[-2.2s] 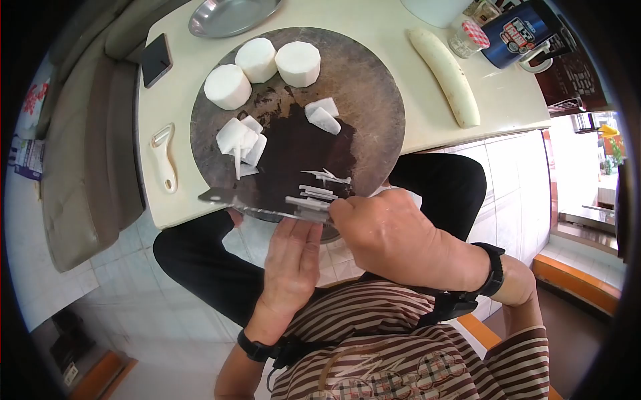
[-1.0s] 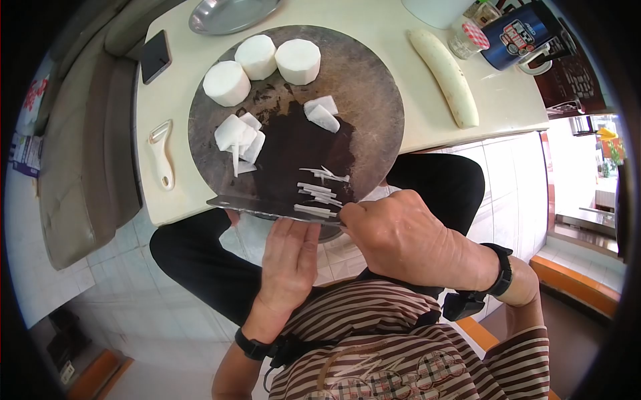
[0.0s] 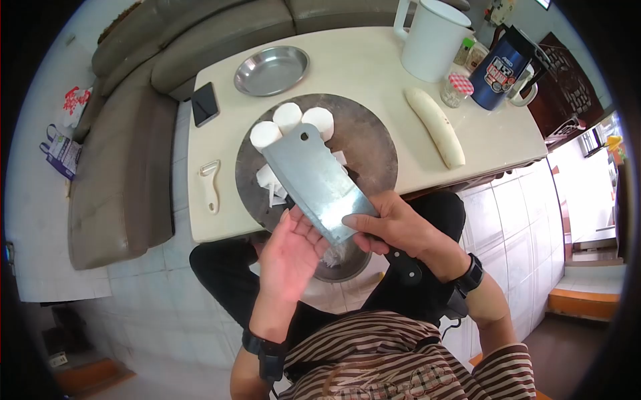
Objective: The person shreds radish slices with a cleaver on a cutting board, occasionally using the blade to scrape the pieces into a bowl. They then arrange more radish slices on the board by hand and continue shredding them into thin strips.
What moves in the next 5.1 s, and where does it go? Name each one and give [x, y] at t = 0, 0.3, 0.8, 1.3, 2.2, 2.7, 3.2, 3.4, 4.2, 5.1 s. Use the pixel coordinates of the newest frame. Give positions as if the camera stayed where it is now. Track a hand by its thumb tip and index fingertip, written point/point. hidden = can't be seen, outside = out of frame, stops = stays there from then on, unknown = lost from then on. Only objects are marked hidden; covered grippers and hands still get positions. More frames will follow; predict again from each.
steel cleaver with black handle: [322, 190] [349, 180] [403, 176] [406, 179] [419, 181] stops
bunch of thin radish strips: [322, 224] [318, 228] [344, 215] [342, 229] [344, 250] stops
left hand: [282, 214]/[306, 201] [295, 221]/[316, 209] [334, 206]/[331, 193] [349, 255]/[350, 222] [350, 263]/[356, 244] [338, 261]/[351, 240] [328, 262]/[346, 244] [327, 268]/[341, 249] [324, 267]/[332, 245] [333, 269]/[341, 253]
right hand: [347, 220]/[358, 241] [369, 212]/[368, 225] [420, 203]/[419, 217] [423, 205]/[425, 223] [434, 209]/[431, 223] [433, 208]/[430, 224] [435, 210]/[433, 224] [434, 210]/[432, 222] [433, 210]/[433, 226] [434, 213]/[433, 227]

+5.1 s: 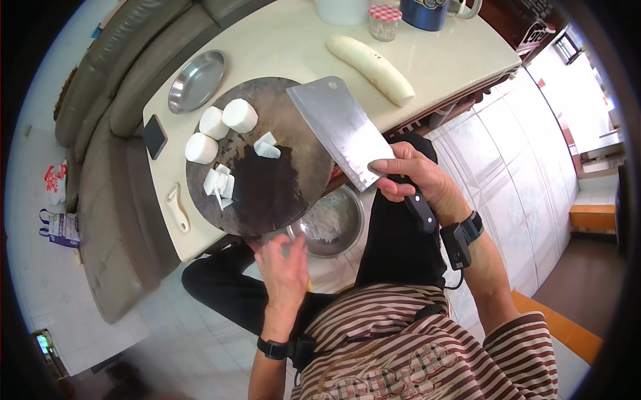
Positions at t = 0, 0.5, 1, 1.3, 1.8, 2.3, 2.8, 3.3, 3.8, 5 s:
steel cleaver with black handle: [344, 138] [344, 136] [369, 122] [379, 120] [368, 122] [349, 127] [344, 134] [264, 229] [273, 229] [248, 229]
narrow white radish slice: [268, 150] [268, 150] [268, 150] [274, 149] [256, 195] [260, 204] [265, 213] [269, 219] [272, 218] hidden
rectangular white radish slice: [266, 139] [266, 139] [266, 139] [274, 143] [269, 207] [268, 200] stops
left hand: [301, 251]/[301, 234] [306, 232]/[303, 226] [266, 158]/[258, 132] [269, 161]/[270, 133] [259, 199]/[259, 190] [258, 194]/[262, 185] [263, 228]/[266, 221] [276, 248]/[276, 233] [276, 246]/[275, 232] [283, 250]/[276, 230]
right hand: [375, 163]/[381, 179] [375, 161]/[382, 179] [397, 156]/[405, 172] [407, 154]/[410, 167] [399, 155]/[401, 169] [382, 155]/[385, 169] [374, 164]/[377, 176] [329, 238]/[320, 225] [334, 238]/[330, 226] [306, 238]/[298, 224]

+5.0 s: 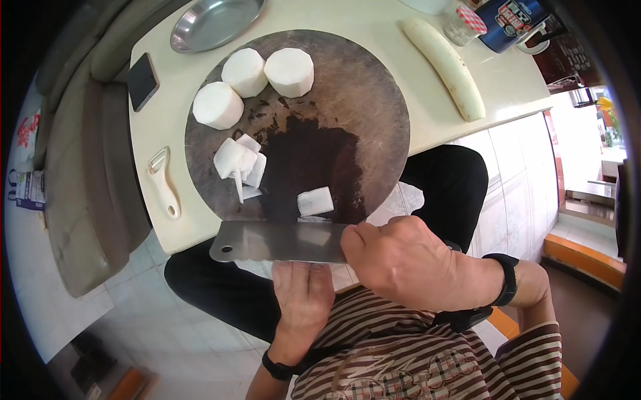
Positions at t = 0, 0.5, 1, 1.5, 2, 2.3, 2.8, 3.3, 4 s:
steel cleaver with black handle: [292, 242] [296, 249] [302, 250] [289, 247] [294, 251] [290, 237] [304, 249] [290, 236] [278, 242]
right hand: [374, 263]/[372, 248] [373, 267]/[374, 258] [383, 265]/[383, 256] [373, 261]/[371, 255] [372, 264]/[369, 258] [372, 259]/[370, 253] [388, 263]/[384, 258] [376, 255]/[374, 248] [356, 253]/[356, 251]

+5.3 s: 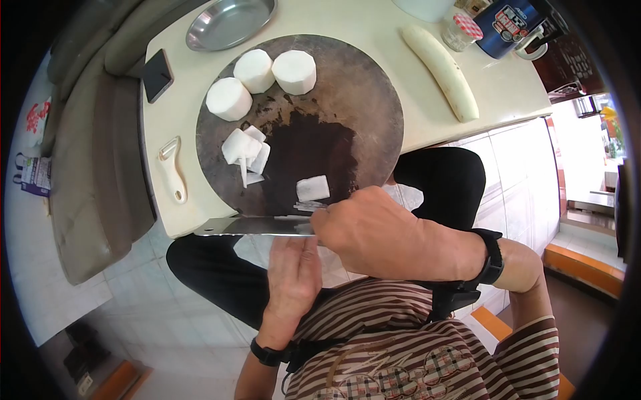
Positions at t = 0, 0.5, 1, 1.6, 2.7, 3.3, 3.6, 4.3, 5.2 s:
steel cleaver with black handle: [270, 226] [305, 183] [307, 195] [299, 196] [288, 197] [292, 200] [288, 204] [282, 207] [287, 195]
bunch of thin radish strips: [309, 207] [309, 207] [309, 207] [309, 207] [309, 207] [309, 207] [309, 207] [309, 207] [319, 178]
left hand: [311, 252]/[313, 231] [333, 224]/[323, 195] [334, 226]/[319, 202] [335, 228]/[320, 202] [332, 227]/[320, 204] [334, 229]/[320, 205] [332, 233]/[321, 216] [333, 232]/[323, 209] [336, 234]/[323, 207]
right hand: [341, 241]/[340, 237] [388, 197]/[385, 191] [383, 198]/[383, 190] [374, 202]/[377, 192] [364, 206]/[364, 196] [372, 208]/[368, 199] [364, 209]/[359, 202] stops

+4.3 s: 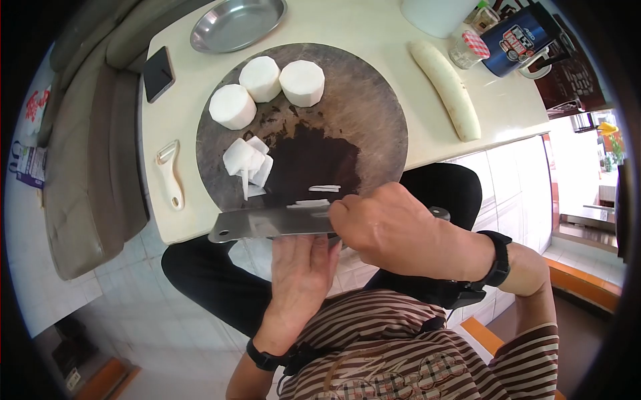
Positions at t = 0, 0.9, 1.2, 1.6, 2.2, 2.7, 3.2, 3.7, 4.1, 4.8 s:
steel cleaver with black handle: [284, 223] [290, 212] [302, 229] [287, 207] [291, 227] [306, 224] [296, 210] [305, 219] [288, 207] [331, 204]
left hand: [333, 248]/[325, 225] [336, 250]/[324, 224] [336, 250]/[324, 231] [336, 247]/[324, 227] [335, 253]/[323, 226] [334, 251]/[322, 224] [334, 252]/[323, 219] [332, 252]/[321, 222] [328, 255]/[317, 220] [260, 233]/[298, 198]
right hand: [362, 229]/[358, 221] [366, 227]/[362, 219] [377, 236]/[375, 228] [363, 224]/[361, 216] [369, 234]/[364, 225] [386, 230]/[383, 222] [373, 223]/[372, 214] [384, 224]/[384, 218] [356, 219]/[359, 215] [369, 248]/[370, 261]

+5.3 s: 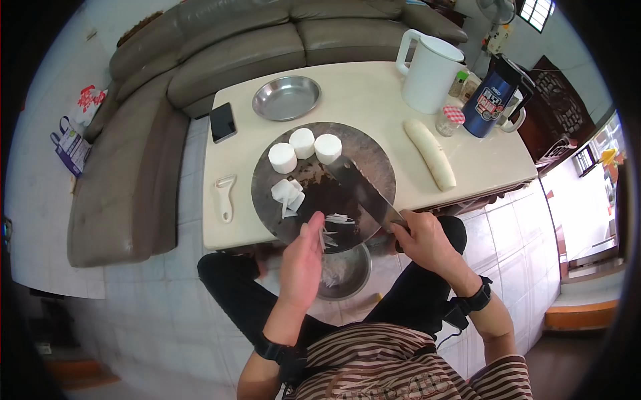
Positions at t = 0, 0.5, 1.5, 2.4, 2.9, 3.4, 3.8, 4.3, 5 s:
steel cleaver with black handle: [367, 196] [366, 219] [341, 248] [375, 245] [413, 202] [419, 195] [424, 196] [421, 196] [426, 195]
bunch of thin radish strips: [332, 229] [333, 271] stops
long white radish sliver: [284, 207] [284, 207] [284, 207] [284, 207] [284, 207] [284, 206] [320, 227] [319, 215] [343, 223]
left hand: [300, 225]/[318, 214] [276, 231]/[292, 214] unknown
right hand: [393, 229]/[399, 228] [399, 242]/[404, 244] [399, 260]/[391, 250] [409, 265]/[413, 264] [420, 231]/[421, 241] [425, 225]/[422, 235] [430, 226]/[428, 236] [427, 226]/[425, 238] [433, 225]/[429, 234]

